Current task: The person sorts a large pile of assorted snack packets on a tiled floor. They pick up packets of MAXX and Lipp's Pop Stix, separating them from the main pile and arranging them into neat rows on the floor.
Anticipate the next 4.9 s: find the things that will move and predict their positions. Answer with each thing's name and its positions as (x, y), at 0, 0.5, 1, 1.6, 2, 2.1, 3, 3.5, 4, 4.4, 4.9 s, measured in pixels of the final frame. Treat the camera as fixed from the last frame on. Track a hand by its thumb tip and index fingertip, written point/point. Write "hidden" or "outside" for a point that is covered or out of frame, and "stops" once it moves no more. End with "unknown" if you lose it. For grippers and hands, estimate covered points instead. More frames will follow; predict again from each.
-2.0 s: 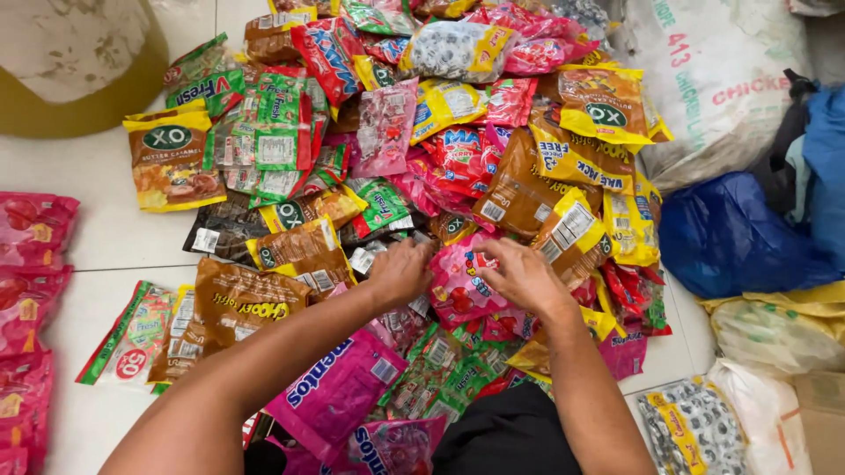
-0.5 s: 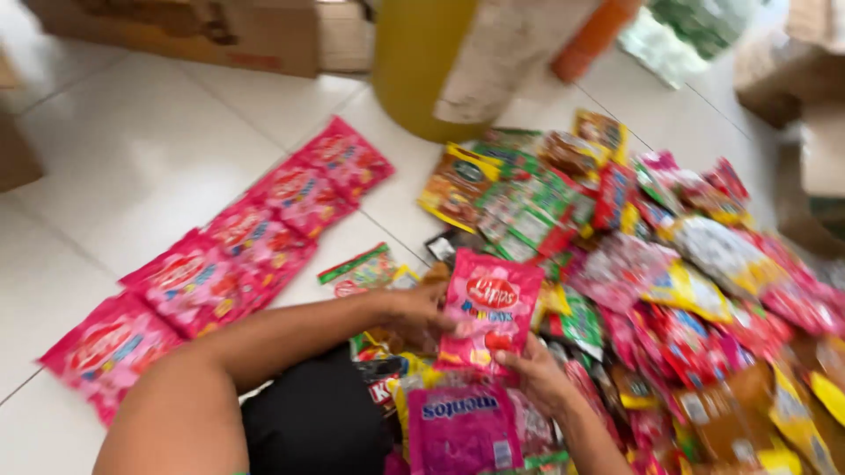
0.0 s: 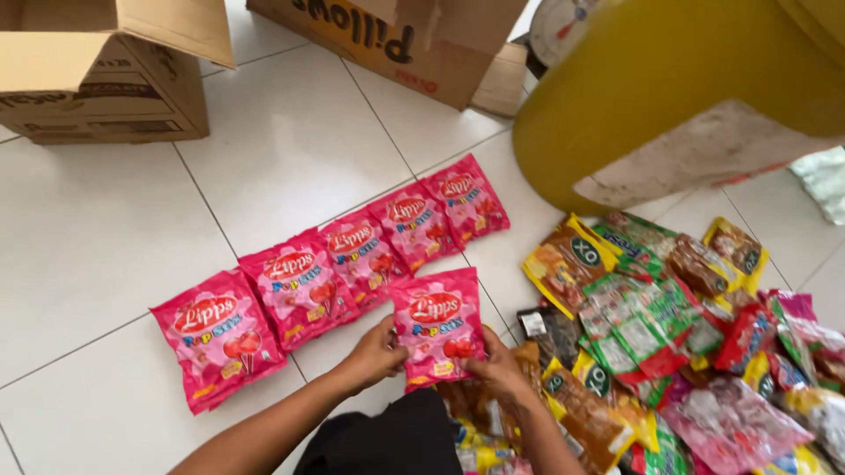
pink Lipps Pop Stix packet: (437, 327) (339, 264) (326, 269) (325, 204) stops
pink Lipps Pop Stix packet: hidden hidden hidden hidden hidden hidden outside outside (614, 424) (630, 403) (586, 305)
left hand: (410, 352)/(409, 324) (315, 292)/(283, 255) (305, 292)/(274, 246) (349, 277)/(354, 246) (415, 317)/(444, 287) (427, 329)/(459, 300) outside/(630, 473) outside/(616, 470) (652, 393)/(651, 389) (608, 374)/(662, 344) (557, 303)/(562, 280)
right hand: (461, 360)/(464, 328) (371, 283)/(379, 248) (356, 281)/(369, 247) (429, 306)/(428, 286) (615, 444)/(615, 428) (665, 468)/(664, 452) outside outside (635, 468)/(630, 439) (634, 417)/(632, 396) (591, 348)/(632, 317)

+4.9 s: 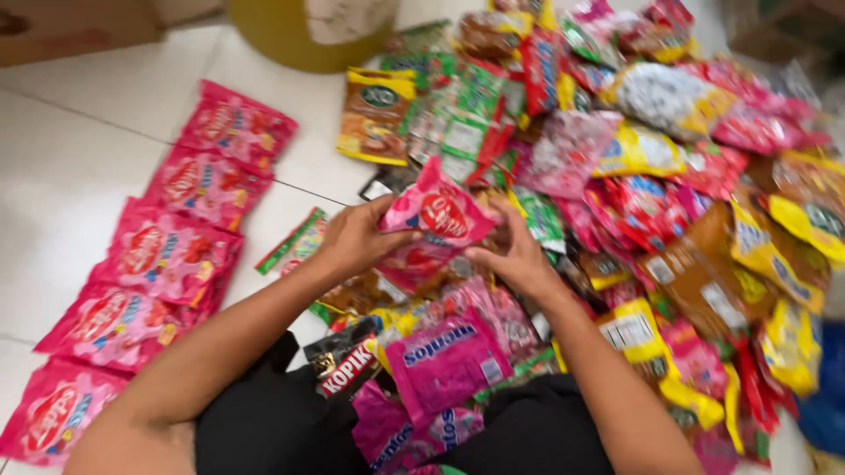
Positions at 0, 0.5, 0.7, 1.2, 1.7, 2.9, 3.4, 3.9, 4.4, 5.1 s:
pink Lipps Pop Stix packet: (433, 227) (328, 259) (283, 241) (197, 212) (186, 189) (216, 213) stops
pink Lipps Pop Stix packet: hidden hidden hidden hidden hidden (581, 247) (573, 240) (555, 261) (507, 293) (495, 246)
left hand: (412, 242)/(406, 217) (322, 267)/(314, 250) (285, 265)/(254, 253) (213, 236)/(160, 235) (223, 231)/(211, 210) (488, 289)/(492, 276) (551, 261)/(545, 262) (537, 270)/(523, 271) (484, 292)/(494, 270) (468, 254)/(455, 203)
right hand: (467, 255)/(485, 203) (368, 275)/(368, 249) (329, 255)/(327, 233) (252, 215)/(244, 196) (247, 207)/(244, 177) (550, 278)/(546, 272) (567, 275)/(574, 268) (530, 294)/(536, 296) (518, 288)/(524, 243) (504, 260)/(501, 242)

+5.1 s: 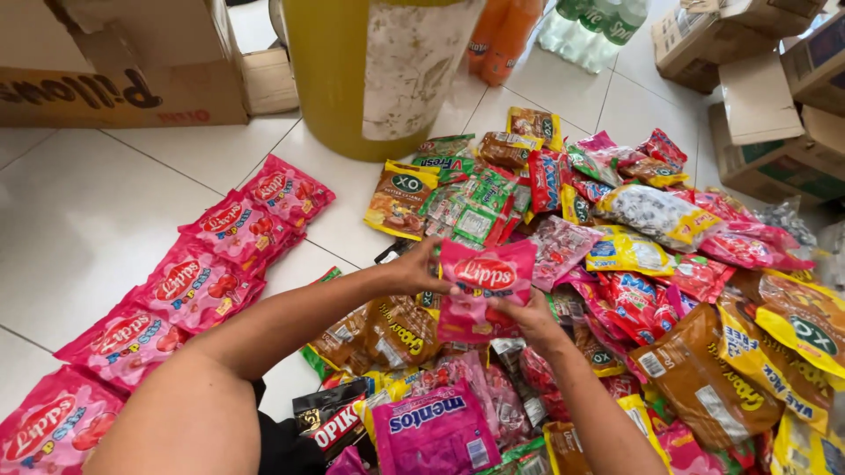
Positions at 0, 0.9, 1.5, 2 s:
pink Lipps Pop Stix packet: (483, 290) (449, 306) (385, 236) (273, 201)
left hand: (456, 293)/(450, 249) (425, 337)/(429, 307) (374, 277)/(368, 252) (280, 240)/(229, 220)
right hand: (492, 305)/(491, 290) (478, 347)/(468, 316) (420, 253)/(414, 237) (324, 212)/(311, 199)

